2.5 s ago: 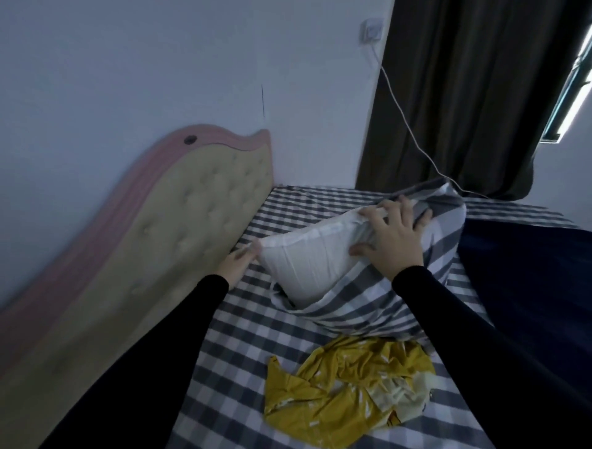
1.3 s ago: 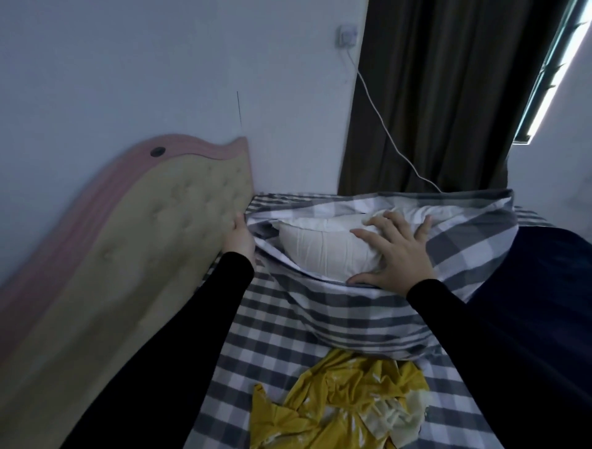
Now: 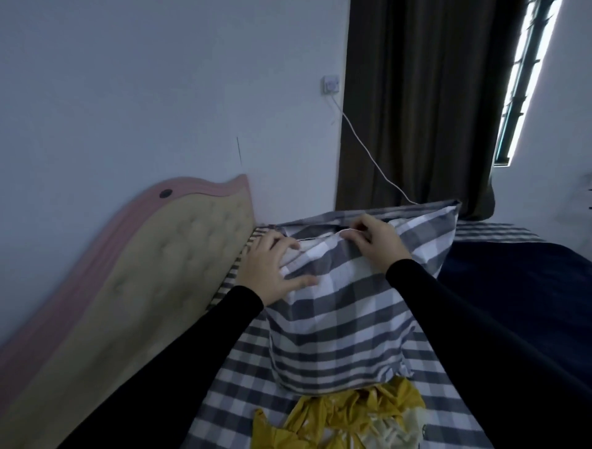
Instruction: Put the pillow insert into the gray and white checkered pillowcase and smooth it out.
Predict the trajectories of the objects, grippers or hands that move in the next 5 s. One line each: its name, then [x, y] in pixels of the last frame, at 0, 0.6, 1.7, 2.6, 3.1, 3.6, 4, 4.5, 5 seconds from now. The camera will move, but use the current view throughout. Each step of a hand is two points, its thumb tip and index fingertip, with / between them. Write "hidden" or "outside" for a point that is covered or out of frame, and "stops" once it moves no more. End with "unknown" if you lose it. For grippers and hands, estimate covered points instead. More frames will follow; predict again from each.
gray and white checkered pillowcase: [342, 305] [340, 308] [334, 302] [340, 322] [325, 331] [335, 323] [342, 308] [343, 312] [348, 317]
left hand: [319, 279]/[297, 252] [302, 266]/[284, 250] [257, 188]/[249, 191] [334, 241]/[321, 241] [313, 244]/[300, 251] [333, 223]/[318, 220] [377, 235]/[368, 222] [377, 240]/[372, 229] [382, 239]/[371, 230]
right hand: [343, 232]/[351, 234] [367, 236]/[371, 228] [390, 161]/[388, 160] [369, 182]/[369, 178] [327, 245]/[325, 250] [388, 213]/[399, 221] [415, 185]/[419, 175] [402, 215]/[407, 216] [418, 215]/[415, 216]

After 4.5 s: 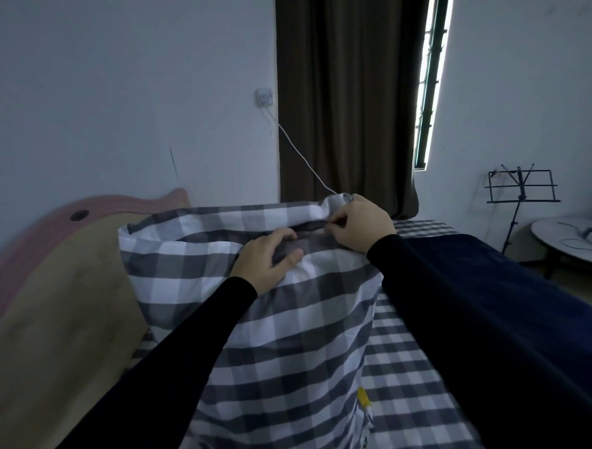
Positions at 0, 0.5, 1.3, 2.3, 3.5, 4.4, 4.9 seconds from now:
gray and white checkered pillowcase: [273, 324] [277, 328] [267, 341] [258, 335] [261, 344] [257, 344] [254, 337]
left hand: [299, 249]/[296, 238] [305, 248]/[298, 239] [263, 282]/[259, 250] [176, 275]/[171, 260] [189, 271]/[194, 258] [171, 278]/[153, 256] [184, 271]/[162, 245]
right hand: [322, 223]/[327, 223] [332, 222]/[330, 223] [273, 260]/[276, 244] [210, 242]/[212, 239] [222, 243]/[224, 247] [169, 271]/[177, 267] [186, 250]/[197, 240]

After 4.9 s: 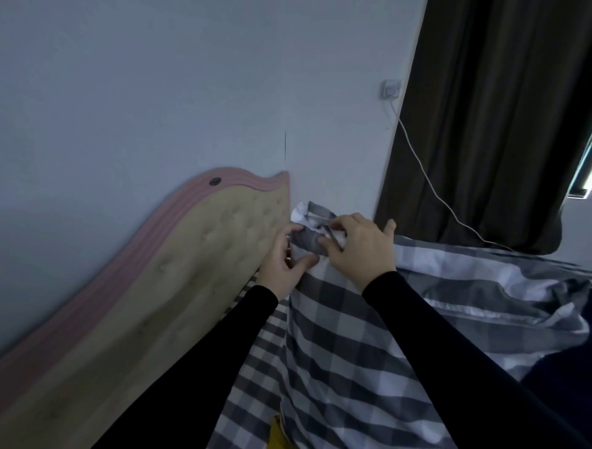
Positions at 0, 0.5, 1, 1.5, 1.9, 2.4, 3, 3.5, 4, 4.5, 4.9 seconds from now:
gray and white checkered pillowcase: [379, 347] [383, 352] [383, 361] [394, 361] [402, 373] [413, 402] [400, 400] outside outside outside outside
left hand: [317, 256]/[304, 226] [324, 254]/[325, 238] [294, 227]/[282, 239] [361, 284]/[346, 234] [377, 293]/[365, 246] [368, 309]/[352, 303] [394, 261]/[337, 250] [362, 338]/[319, 318] outside outside outside
right hand: [324, 236]/[334, 228] [316, 215]/[321, 225] [325, 283]/[330, 283] [472, 274]/[483, 248] [516, 260]/[508, 263] [531, 345]/[524, 340] [543, 292]/[582, 313] [575, 357]/[581, 387] outside outside outside

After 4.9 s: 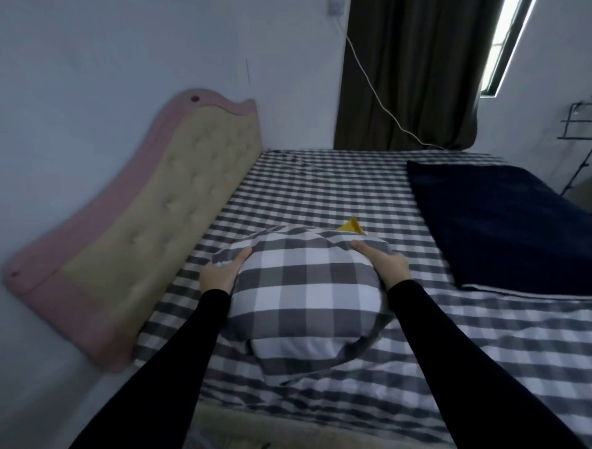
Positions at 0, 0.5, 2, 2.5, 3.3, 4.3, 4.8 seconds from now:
gray and white checkered pillowcase: [305, 292] [224, 211] [218, 252] [217, 263] [211, 263] [217, 261] [221, 257]
left hand: [251, 250]/[236, 263] [191, 195]/[176, 196] [177, 288]/[180, 310] [175, 302]/[168, 315] [153, 308]/[122, 316] [215, 268]/[204, 253] [187, 259]/[173, 256]
right hand: [353, 244]/[366, 248] [262, 202]/[275, 205] [244, 280]/[260, 300] [249, 307]/[250, 312] [263, 297]/[275, 302] [216, 266]/[228, 256] [244, 252]/[264, 250]

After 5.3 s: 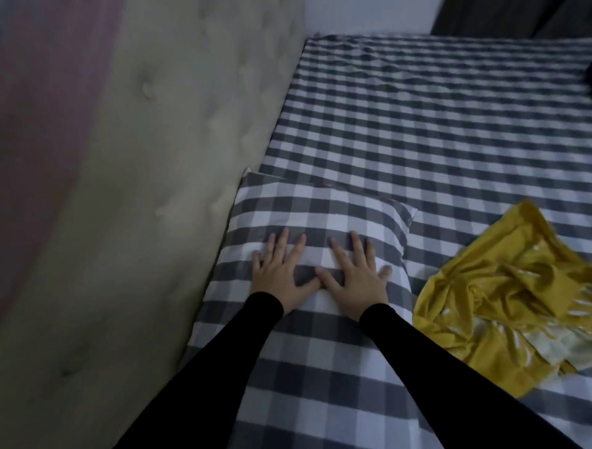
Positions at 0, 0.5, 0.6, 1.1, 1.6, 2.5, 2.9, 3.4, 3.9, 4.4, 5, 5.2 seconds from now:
gray and white checkered pillowcase: [314, 296] [318, 277] [319, 276] [318, 283] [313, 280] [310, 292] [308, 294] [306, 296] [290, 317] [284, 325] [294, 339] [293, 334]
left hand: [320, 276]/[301, 235] [325, 209]/[323, 193] [327, 204]/[318, 189] [307, 186]/[284, 192] [313, 170]/[298, 174] [399, 229]/[380, 231] [399, 230]/[378, 219] [408, 201]/[383, 207] [397, 269]/[376, 266] [388, 320]/[376, 278] [326, 410]/[295, 359] [290, 435]/[247, 393]
right hand: [319, 266]/[332, 237] [323, 209]/[320, 198] [328, 205]/[328, 194] [343, 188]/[349, 204] [363, 189]/[371, 208] [386, 222]/[389, 222] [383, 222]/[386, 217] [392, 241]/[376, 252] [389, 278]/[375, 292] [392, 332]/[381, 331] [365, 385]/[390, 352] [380, 404]/[403, 374]

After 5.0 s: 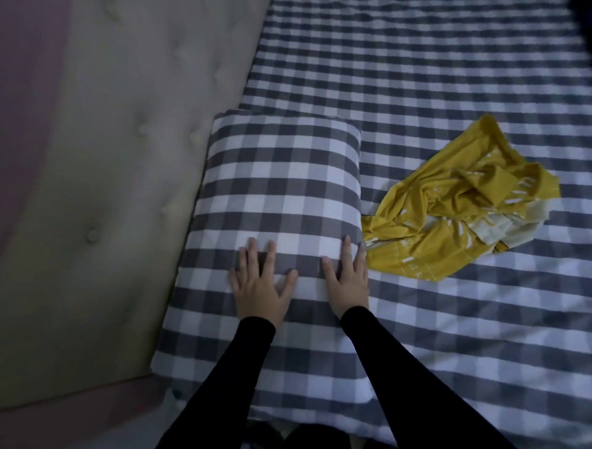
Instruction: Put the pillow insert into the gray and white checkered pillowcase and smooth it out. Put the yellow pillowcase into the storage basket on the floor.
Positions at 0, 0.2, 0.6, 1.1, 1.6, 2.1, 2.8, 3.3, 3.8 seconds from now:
left hand: [293, 273]/[269, 244] [265, 290]/[233, 271] [286, 340]/[235, 353] [260, 349]/[254, 368] [225, 354]/[214, 373] [177, 333]/[162, 374] [279, 311]/[260, 282] [415, 259]/[398, 233] [475, 228]/[424, 197]
right hand: [325, 257]/[346, 234] [336, 269]/[358, 251] [324, 317]/[352, 292] [348, 305]/[353, 318] [344, 306]/[359, 312] [343, 305]/[355, 311] [324, 299]/[348, 269] [442, 274]/[451, 253] [524, 208]/[535, 194]

